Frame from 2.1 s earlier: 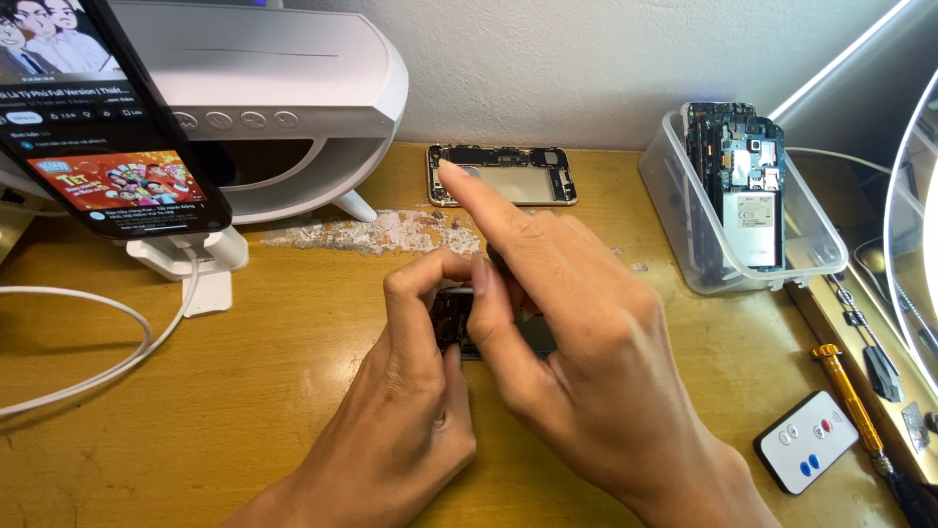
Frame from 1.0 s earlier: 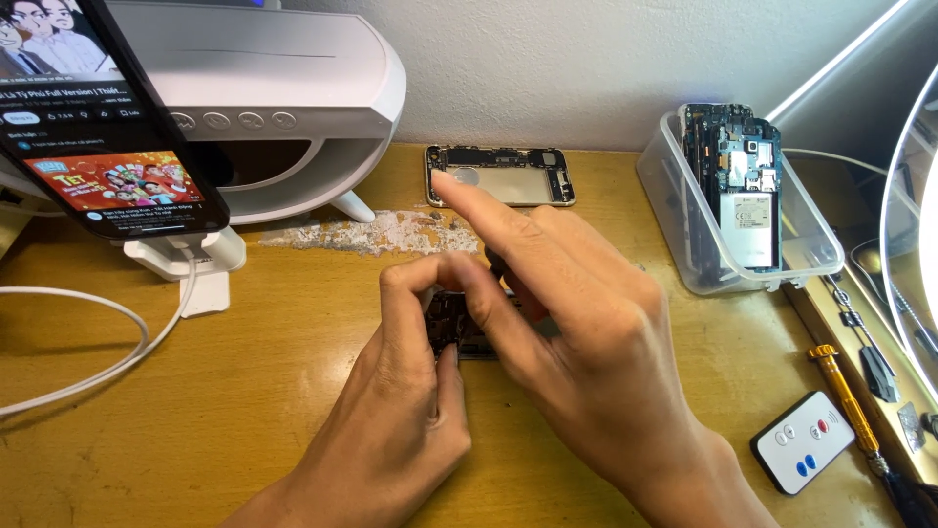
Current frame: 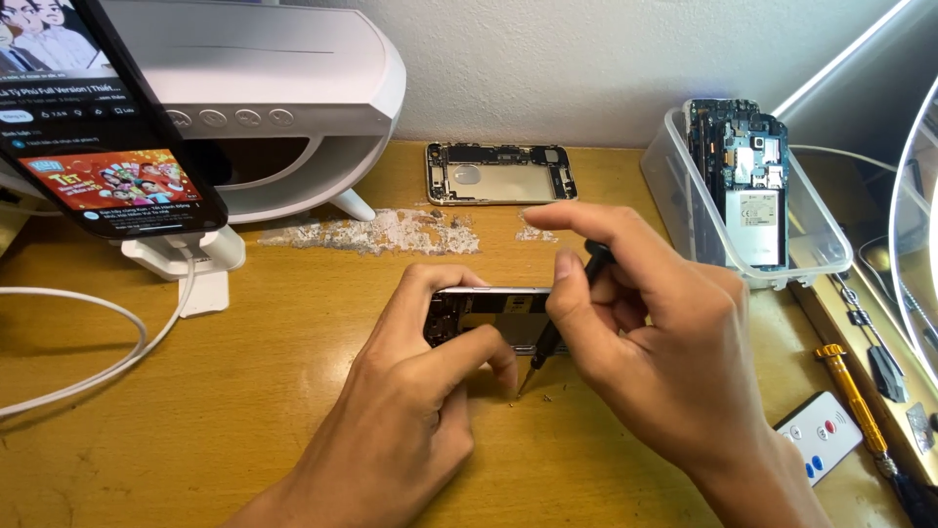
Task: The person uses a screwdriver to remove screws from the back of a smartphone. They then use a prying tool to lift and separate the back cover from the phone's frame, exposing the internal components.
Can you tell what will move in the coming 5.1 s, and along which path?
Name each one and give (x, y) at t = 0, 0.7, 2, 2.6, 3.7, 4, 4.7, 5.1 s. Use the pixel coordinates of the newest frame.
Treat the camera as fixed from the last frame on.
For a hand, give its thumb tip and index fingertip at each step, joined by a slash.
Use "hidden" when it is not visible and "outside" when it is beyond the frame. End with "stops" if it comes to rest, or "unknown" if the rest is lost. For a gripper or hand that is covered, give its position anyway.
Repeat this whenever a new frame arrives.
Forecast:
opened silver smartphone housing: (506, 320) (512, 322) (514, 318) (515, 316) (514, 296) (512, 295) (524, 297) (524, 297)
black precision screwdriver: (561, 315) (557, 316) (594, 283) (627, 265) (695, 259) (690, 263) stops
small thin metal bracket: hidden hidden hidden (537, 369) (537, 369) (537, 369) (552, 367) (563, 367)
left hand: (439, 382)/(502, 388) (460, 368)/(521, 399) (426, 384)/(493, 372) (418, 390)/(493, 363) (470, 353)/(476, 257) (459, 351)/(473, 254) (530, 372)/(504, 367) (552, 368)/(526, 367)
right hand: (559, 263)/(530, 225) (558, 261)/(524, 229) (575, 249)/(545, 222) (609, 239)/(564, 219) (737, 180)/(711, 159) (727, 188)/(698, 166) (739, 191)/(711, 163) (729, 190)/(702, 165)

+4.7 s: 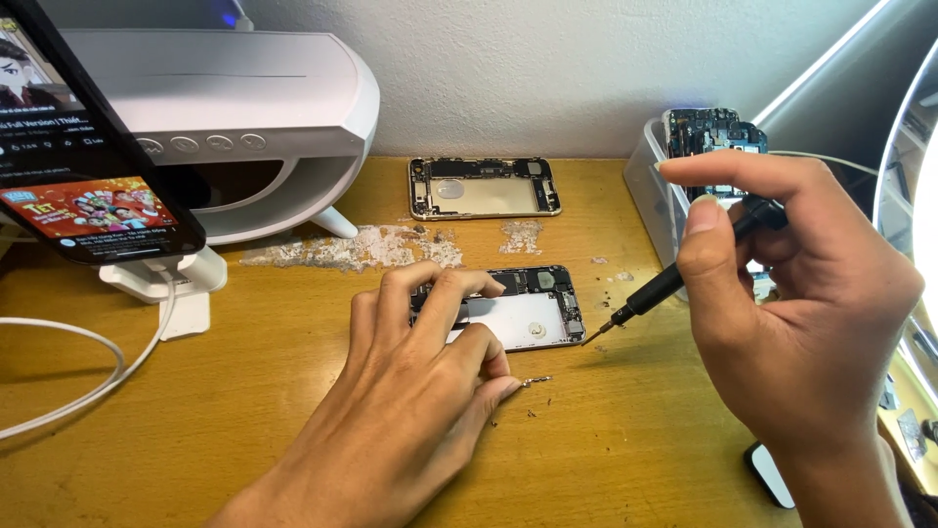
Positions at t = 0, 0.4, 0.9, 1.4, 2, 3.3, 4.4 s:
opened silver smartphone housing: (501, 308) (501, 308) (501, 308) (501, 308) (501, 308) (474, 310) (472, 306)
black precision screwdriver: (671, 279) (667, 281) (662, 281) (584, 305) (529, 349) (480, 311) (489, 292)
small thin metal bracket: (532, 381) (543, 382) (538, 384) (400, 409) hidden hidden hidden
left hand: (511, 387)/(486, 382) (534, 382)/(509, 381) (529, 388)/(507, 386) (392, 425)/(369, 402) (453, 429)/(432, 355) (434, 370)/(408, 236) (436, 370)/(400, 236)
right hand: (710, 202)/(682, 175) (699, 202)/(672, 177) (693, 206)/(664, 184) (602, 251)/(589, 220) (547, 304)/(548, 253) (433, 326)/(491, 247) (433, 303)/(490, 228)

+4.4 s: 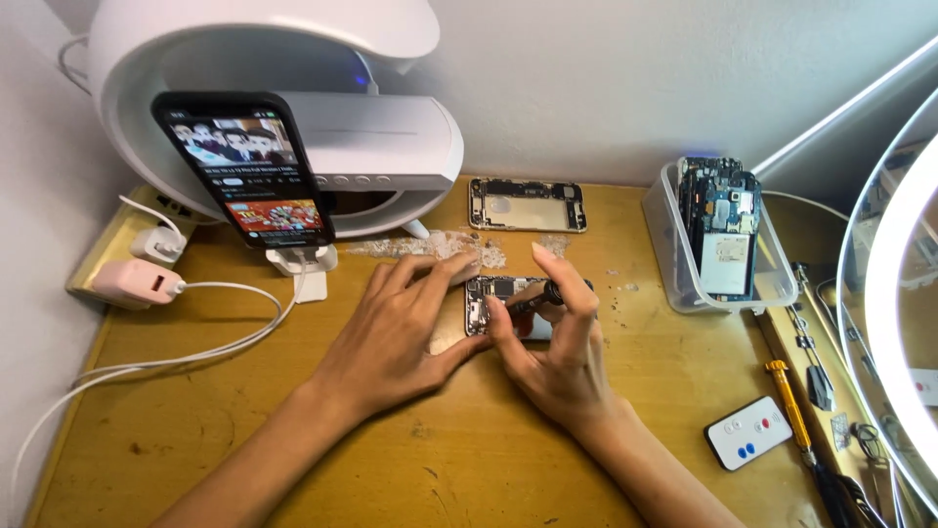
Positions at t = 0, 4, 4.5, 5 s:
opened silver smartphone housing: (520, 308) (540, 307) stops
right hand: (492, 303)/(540, 262) (495, 290)/(536, 248) (495, 306)/(543, 255) (506, 317)/(547, 265)

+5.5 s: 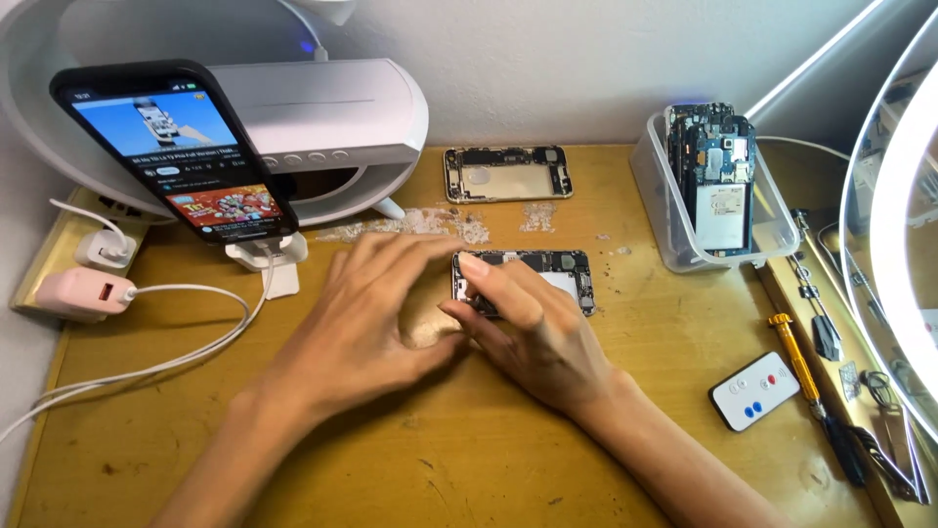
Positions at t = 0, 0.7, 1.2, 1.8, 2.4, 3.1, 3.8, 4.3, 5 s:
opened silver smartphone housing: (525, 282) (520, 274) (515, 265) (513, 271) (511, 272) (509, 274) (512, 274) (518, 268) (523, 267)
black precision screwdriver: (476, 298) (480, 290) (482, 288) (485, 285) (527, 254) (504, 267) (500, 274) (473, 299) hidden
left hand: (467, 338)/(463, 249) (465, 313)/(471, 296) (469, 310)/(459, 306) (469, 326)/(475, 282) (461, 309)/(461, 300) (453, 354)/(446, 350) (459, 357)/(450, 327) (466, 345)/(445, 321) (457, 324)/(457, 288)
right hand: (452, 309)/(480, 272) (461, 292)/(483, 259) (465, 299)/(474, 276) (473, 299)/(492, 257) (491, 271)/(552, 197) (469, 286)/(514, 219) (468, 287)/(512, 225) (445, 297)/(467, 267) (452, 313)/(462, 292)

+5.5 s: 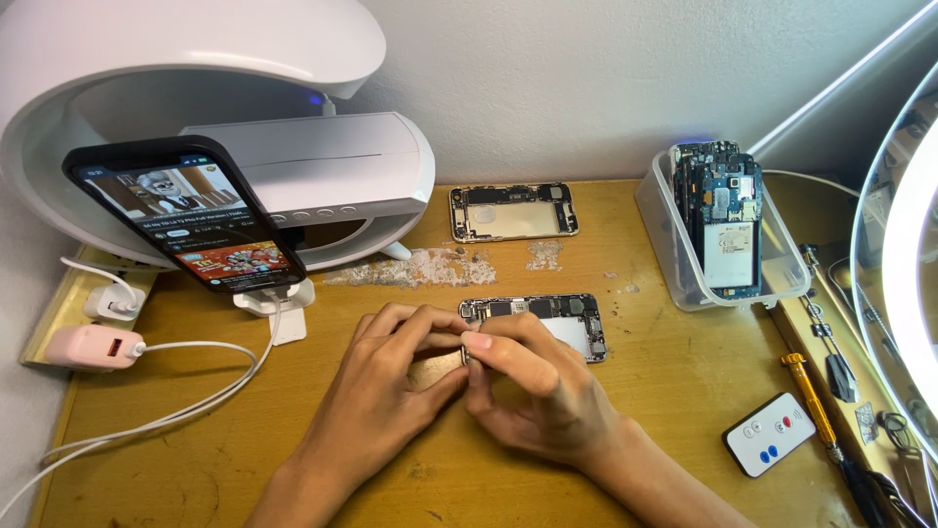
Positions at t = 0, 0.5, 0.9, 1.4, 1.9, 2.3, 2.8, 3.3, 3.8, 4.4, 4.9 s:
black precision screwdriver: hidden (496, 343) (519, 327) (542, 304) (536, 304) (529, 311) (527, 316) (510, 333) (503, 344) (501, 341) (498, 349)
left hand: (468, 374)/(463, 335) (476, 373)/(469, 338) (480, 376)/(473, 330) (474, 369)/(466, 361) (478, 410)/(468, 408) (474, 413)/(467, 410) (475, 413)/(473, 399) (477, 408)/(472, 405) (475, 402)/(460, 402) stops
right hand: (474, 364)/(484, 342) (480, 348)/(496, 319) (485, 334)/(522, 286) (507, 311)/(562, 248) (499, 313)/(547, 250) (495, 316)/(534, 261) (496, 315)/(533, 268) (471, 331)/(507, 296) (484, 340)/(497, 319) (476, 340)/(499, 321) (482, 348)/(497, 328)

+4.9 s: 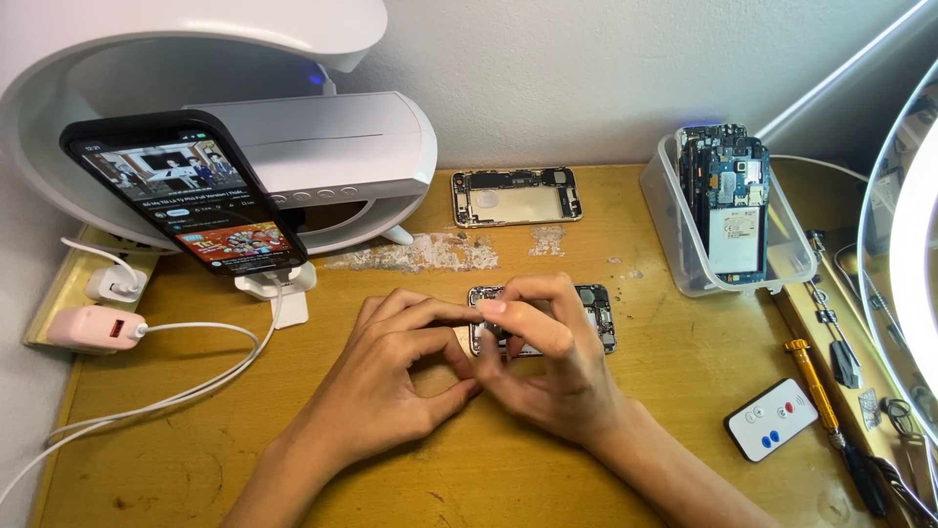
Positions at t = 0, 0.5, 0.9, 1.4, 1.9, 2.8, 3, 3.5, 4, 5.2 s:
black precision screwdriver: (500, 331) (524, 308) (542, 297) (531, 292) (530, 293) (531, 297) (545, 288) (543, 285) (520, 299) (501, 321)
left hand: (476, 383)/(461, 383) (482, 386)/(467, 375) (480, 364)/(472, 337) (470, 356)/(473, 318) (468, 355)/(471, 320) (471, 356)/(474, 321) (471, 356)/(474, 325) (472, 383)/(464, 379) (468, 385)/(466, 385) (439, 382)/(451, 349)
right hand: (484, 331)/(499, 309) (491, 310)/(527, 262) (504, 307)/(564, 237) (497, 299)/(540, 239) (500, 297)/(542, 239) (502, 305)/(539, 250) (517, 297)/(561, 234) (518, 295)/(563, 228) (496, 305)/(533, 243) (485, 327)/(500, 284)

